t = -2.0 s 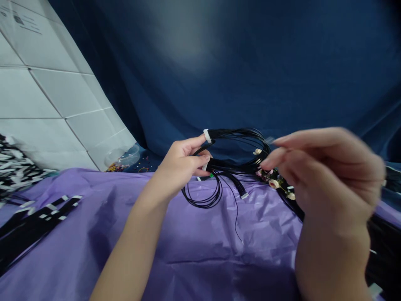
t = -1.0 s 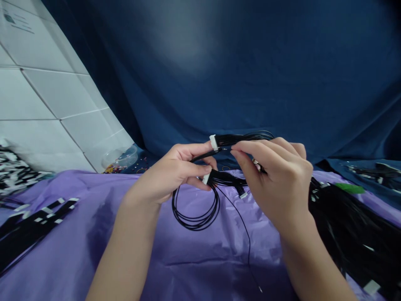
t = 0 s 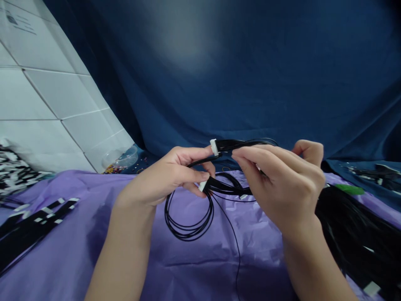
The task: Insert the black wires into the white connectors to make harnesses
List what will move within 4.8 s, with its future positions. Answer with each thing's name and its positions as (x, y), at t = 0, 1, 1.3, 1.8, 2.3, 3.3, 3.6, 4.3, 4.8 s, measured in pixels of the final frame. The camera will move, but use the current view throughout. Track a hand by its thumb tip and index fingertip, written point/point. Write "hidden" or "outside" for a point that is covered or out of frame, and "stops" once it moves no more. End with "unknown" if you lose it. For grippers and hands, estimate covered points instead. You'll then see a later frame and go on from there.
black wire harness with white connectors: (226, 171) (225, 174) (224, 174) (226, 174) (225, 174) (219, 154) (212, 135) (230, 161) (227, 166)
left hand: (214, 178)/(228, 150) (214, 183)/(231, 151) (214, 184)/(232, 154) (215, 184)/(231, 156) (215, 183)/(230, 155) (198, 153)/(198, 128) (193, 142)/(186, 117) (211, 159)/(212, 133) (215, 167)/(220, 138)
right hand: (251, 155)/(238, 158) (245, 160)/(235, 162) (251, 160)/(238, 168) (254, 160)/(252, 181) (248, 156)/(247, 176) (252, 158)/(257, 162) (220, 157)/(213, 158) unknown

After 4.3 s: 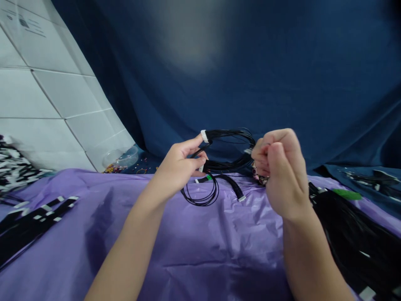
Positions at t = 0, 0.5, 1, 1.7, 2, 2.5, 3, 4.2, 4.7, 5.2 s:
black wire harness with white connectors: (229, 163) (226, 168) (224, 170) (223, 171) (222, 171) (220, 171) (220, 173) (222, 181) (242, 183) (254, 145)
left hand: (210, 160)/(212, 136) (214, 168)/(220, 140) (216, 168)/(220, 142) (216, 167)/(223, 139) (216, 167)/(220, 136) (216, 166)/(216, 134) (216, 167)/(220, 135) (217, 168)/(219, 146) (223, 157)/(223, 152) (195, 144)/(195, 134)

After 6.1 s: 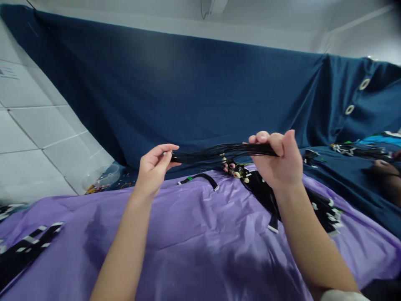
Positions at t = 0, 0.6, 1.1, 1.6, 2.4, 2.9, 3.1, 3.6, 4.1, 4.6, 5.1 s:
black wire harness with white connectors: (222, 151) (206, 185) (193, 207) (195, 215) (191, 229) (187, 216) (189, 212) (190, 213) (192, 249) (216, 193) (208, 187)
left hand: (176, 153)/(179, 148) (174, 194)/(178, 192) (169, 190)/(168, 192) (173, 195)/(171, 198) (174, 194)/(172, 195) (185, 185)/(186, 184) (185, 184)/(184, 184) (181, 181)/(180, 181) (212, 213)/(210, 214) (208, 220)/(210, 218) (186, 199)/(186, 195)
right hand: (292, 128)/(282, 155) (238, 178)/(239, 174) (217, 213)/(223, 217) (215, 211)/(225, 225) (201, 227)/(206, 230) (193, 211)/(197, 222) (200, 207)/(203, 218) (202, 211)/(199, 223) (203, 195)/(206, 205) (233, 167)/(234, 172) (233, 175)/(231, 179)

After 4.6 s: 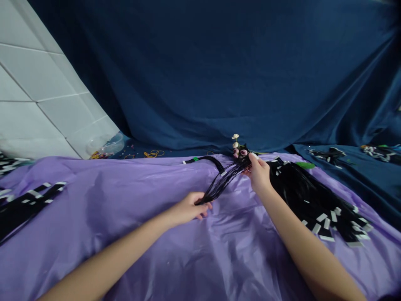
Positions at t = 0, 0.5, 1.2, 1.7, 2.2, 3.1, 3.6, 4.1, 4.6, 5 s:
black wire harness with white connectors: (224, 179) (215, 170) (201, 169) (203, 169) (204, 174) (189, 177) (194, 171) (188, 181) (188, 179) (187, 174)
left hand: (211, 205)/(213, 203) (189, 179)/(189, 175) (169, 163)/(167, 165) (172, 164)/(168, 166) (175, 170)/(174, 167) (196, 136)/(194, 138) (198, 138)/(196, 142) (198, 136)/(197, 138) (198, 139)/(197, 145) (196, 141)/(196, 148)
right hand: (249, 152)/(248, 159) (244, 162)/(241, 166) (234, 176)/(237, 175) (234, 176)/(237, 176) (236, 176)/(235, 171) (196, 140)/(194, 145) (200, 142)/(201, 149) (200, 142)/(198, 146) (198, 145)/(197, 150) (197, 143)/(199, 154)

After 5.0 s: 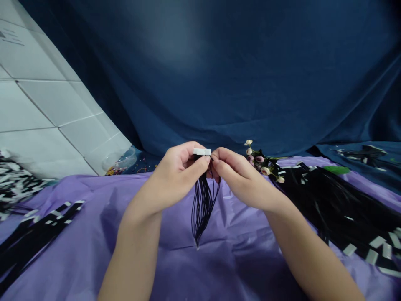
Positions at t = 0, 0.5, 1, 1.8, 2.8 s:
black wire harness with white connectors: (204, 199) (165, 192) (161, 195) (208, 192) (213, 217)
left hand: (210, 158)/(211, 166) (133, 127)/(123, 128) (118, 121)/(111, 121) (214, 154)/(207, 151) (216, 159)/(219, 167)
right hand: (212, 160)/(215, 173) (216, 198)/(221, 201) (220, 204)/(219, 196) (210, 160)/(210, 158) (212, 160)/(217, 172)

